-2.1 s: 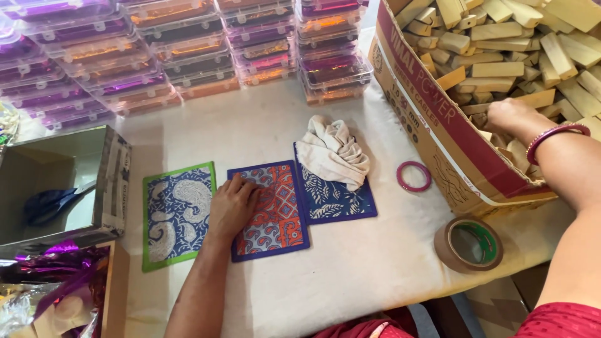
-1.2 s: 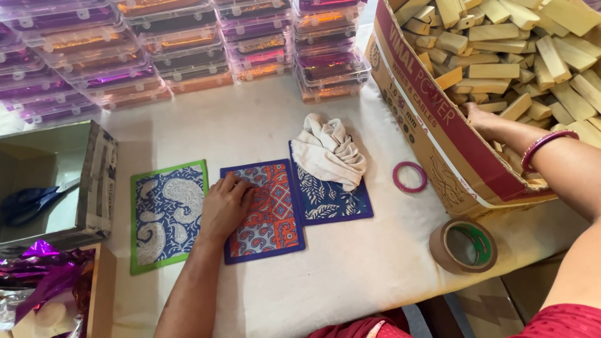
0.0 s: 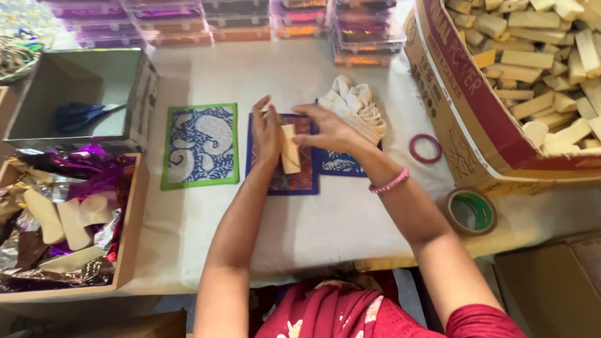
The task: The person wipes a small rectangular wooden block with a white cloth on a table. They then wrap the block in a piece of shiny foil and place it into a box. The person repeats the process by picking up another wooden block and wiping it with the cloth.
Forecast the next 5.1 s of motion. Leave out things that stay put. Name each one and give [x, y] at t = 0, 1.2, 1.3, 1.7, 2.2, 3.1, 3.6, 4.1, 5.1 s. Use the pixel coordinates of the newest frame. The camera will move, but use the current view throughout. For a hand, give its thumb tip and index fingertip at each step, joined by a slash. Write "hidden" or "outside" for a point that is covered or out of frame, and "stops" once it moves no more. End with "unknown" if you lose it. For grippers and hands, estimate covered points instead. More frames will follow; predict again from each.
white cloth: [355, 108] [312, 105] [301, 113] [312, 101] [308, 102] [309, 96] [312, 101] [301, 107] [313, 116]
plain wooden block: hidden [292, 120] [283, 109] [290, 124] [298, 137] [305, 128] [302, 132] [294, 133] [301, 138]
wooden block with dark streak: [290, 148] [316, 176] stops
left hand: [273, 107]/[269, 98] [283, 111]/[286, 99] [268, 112]/[294, 108] [272, 115]/[286, 104] [295, 120]/[299, 117] [310, 122]/[301, 106] [305, 118]/[295, 108] [294, 119]/[282, 101] [293, 115]/[303, 102]
right hand: [296, 138]/[297, 107] [310, 121]/[312, 109] [296, 140]/[293, 126] [304, 130]/[296, 120] [306, 129]/[295, 112] [321, 118]/[312, 99] [310, 128]/[303, 115] [310, 136]/[302, 120] [308, 138]/[305, 125]

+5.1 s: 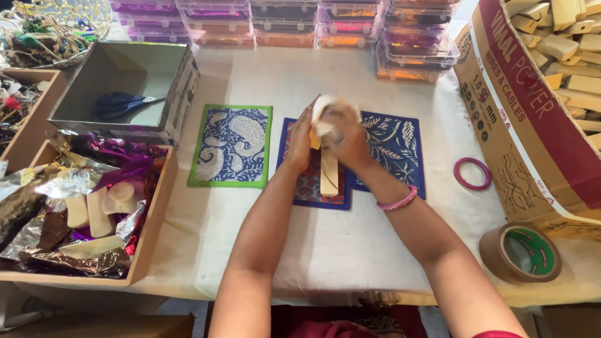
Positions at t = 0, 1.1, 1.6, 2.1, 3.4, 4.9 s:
white cloth: [331, 111] [351, 99] [335, 119] [333, 118] [344, 115] [336, 111]
plain wooden block: [316, 134] [316, 125] [315, 110] [315, 122] [328, 135] [316, 139]
left hand: [309, 109]/[320, 96] [296, 104]/[317, 94] [282, 108]/[312, 97] [285, 104]/[317, 94] [338, 131]/[341, 113] [314, 118]/[324, 107]
right hand: [323, 135]/[321, 120] [327, 129]/[321, 118] [314, 145]/[310, 135] [321, 127]/[328, 110] [336, 112]/[338, 97] [321, 130]/[323, 107]

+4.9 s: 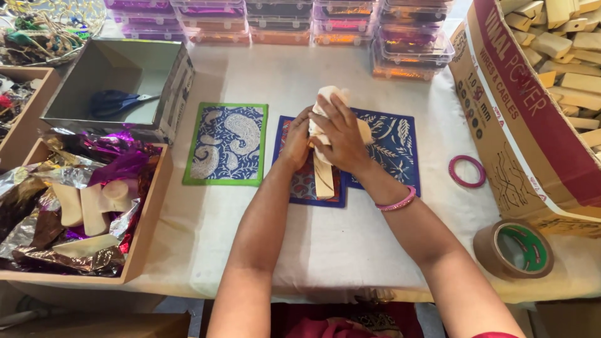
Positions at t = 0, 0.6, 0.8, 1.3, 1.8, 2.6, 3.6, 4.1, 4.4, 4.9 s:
white cloth: [332, 108] [333, 119] [328, 121] [328, 142] [319, 143] [321, 125] [325, 124] [320, 127] [330, 114] [318, 121]
plain wooden block: [313, 136] [319, 129] [311, 126] [300, 103] [303, 115] [288, 121] stops
wooden block with dark streak: [323, 176] [323, 176] [323, 176] [323, 176] [322, 148] [321, 107] [317, 117] [314, 120] [315, 134] [317, 117]
left hand: [311, 115]/[320, 104] [328, 121]/[335, 117] [310, 109]/[318, 97] [297, 103]/[298, 94] [301, 107]/[302, 103] [309, 112]/[320, 106] [309, 111]/[318, 102] [290, 103]/[315, 102] [294, 106]/[325, 107] [287, 107]/[313, 107]
right hand: [317, 128]/[319, 104] [330, 117]/[334, 97] [329, 121]/[332, 100] [315, 124]/[332, 107] [313, 133]/[322, 107] [313, 134]/[321, 103] [325, 126]/[326, 111] [315, 136]/[308, 124] [323, 125]/[316, 114] [318, 131]/[313, 123]

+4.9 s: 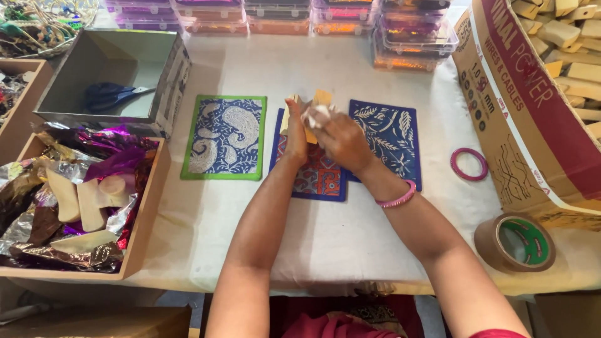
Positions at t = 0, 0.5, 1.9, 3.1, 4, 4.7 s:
white cloth: [318, 116] [324, 117] [327, 117] [329, 121] [334, 116] [340, 119]
wooden block with dark streak: [317, 113] [321, 114] [321, 119] [318, 126] [316, 129] [321, 128]
left hand: [287, 102]/[314, 102] [292, 103]/[317, 102] [298, 102]/[321, 101] [313, 110]/[325, 100] [315, 106]/[314, 108] [311, 104]/[328, 96]
right hand: [319, 127]/[314, 118] [322, 129]/[317, 119] [325, 126]/[319, 113] [324, 133]/[318, 119] [332, 122]/[328, 107] [338, 120]/[330, 104]

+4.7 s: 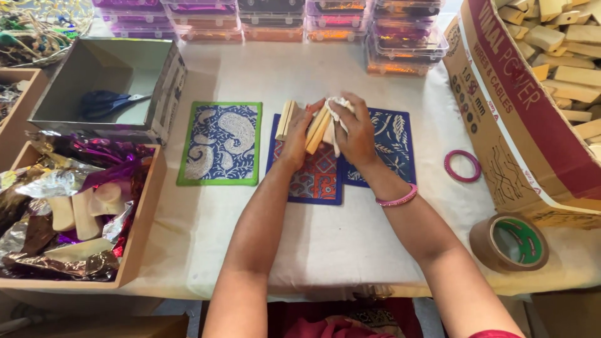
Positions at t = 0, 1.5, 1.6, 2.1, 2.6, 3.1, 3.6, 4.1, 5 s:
white cloth: [337, 120] [336, 122] [342, 120] [335, 117] [324, 129] [340, 120] [336, 122] [355, 128] [340, 122]
plain wooden block: [285, 119] [302, 105] [315, 126] [322, 123] [325, 103] [324, 112] [328, 113] [335, 121] [324, 111]
wooden block with dark streak: [318, 130] [309, 142] hidden hidden hidden [313, 149] [313, 149] hidden hidden
left hand: [308, 107]/[325, 99] [303, 122]/[295, 99] [319, 138]/[317, 115] [319, 110]/[329, 97] [311, 108]/[322, 95] [313, 106]/[326, 96] [323, 110]/[332, 98] [337, 127]/[340, 112] [317, 113]/[318, 91]
right hand: [335, 122]/[327, 106] [348, 118]/[343, 107] [352, 112]/[350, 102] [323, 125]/[328, 101] [324, 134]/[317, 112] [330, 125]/[329, 108] [331, 128]/[329, 117] [352, 105]/[351, 99] [340, 113]/[350, 99]

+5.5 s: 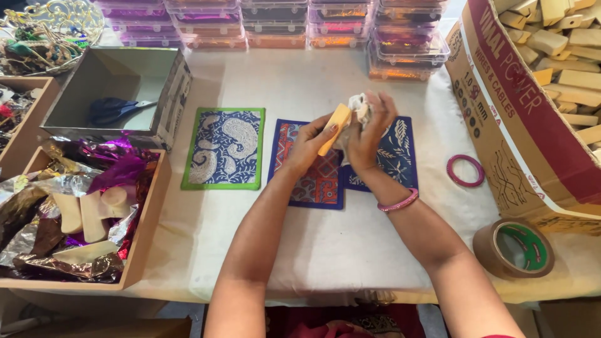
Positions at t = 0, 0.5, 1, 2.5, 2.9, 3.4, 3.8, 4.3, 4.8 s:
white cloth: [358, 113] [335, 121] [333, 127] [336, 143] [346, 140] [332, 154] [334, 131] [336, 120] [336, 123]
plain wooden block: [334, 129] [322, 122] [317, 127] [299, 126] [302, 130] [306, 128] [321, 136] [321, 139] [315, 115]
wooden block with dark streak: hidden [324, 134] [321, 138] [309, 132] [324, 131] [318, 127] [331, 133] [325, 133] [318, 132]
left hand: [334, 126]/[341, 113] [320, 116]/[324, 100] [304, 109]/[323, 101] [300, 119]/[298, 110] [301, 116]/[310, 112] [304, 116]/[313, 110] [326, 125]/[328, 109] [313, 119]/[322, 107] [321, 125]/[312, 103]
right hand: [355, 111]/[369, 93] [341, 126]/[339, 106] [339, 127]/[335, 113] [323, 141]/[332, 125] [331, 134]/[333, 121] [320, 134]/[323, 116] [334, 128]/[335, 110] [330, 133]/[324, 112] [343, 120]/[342, 105]

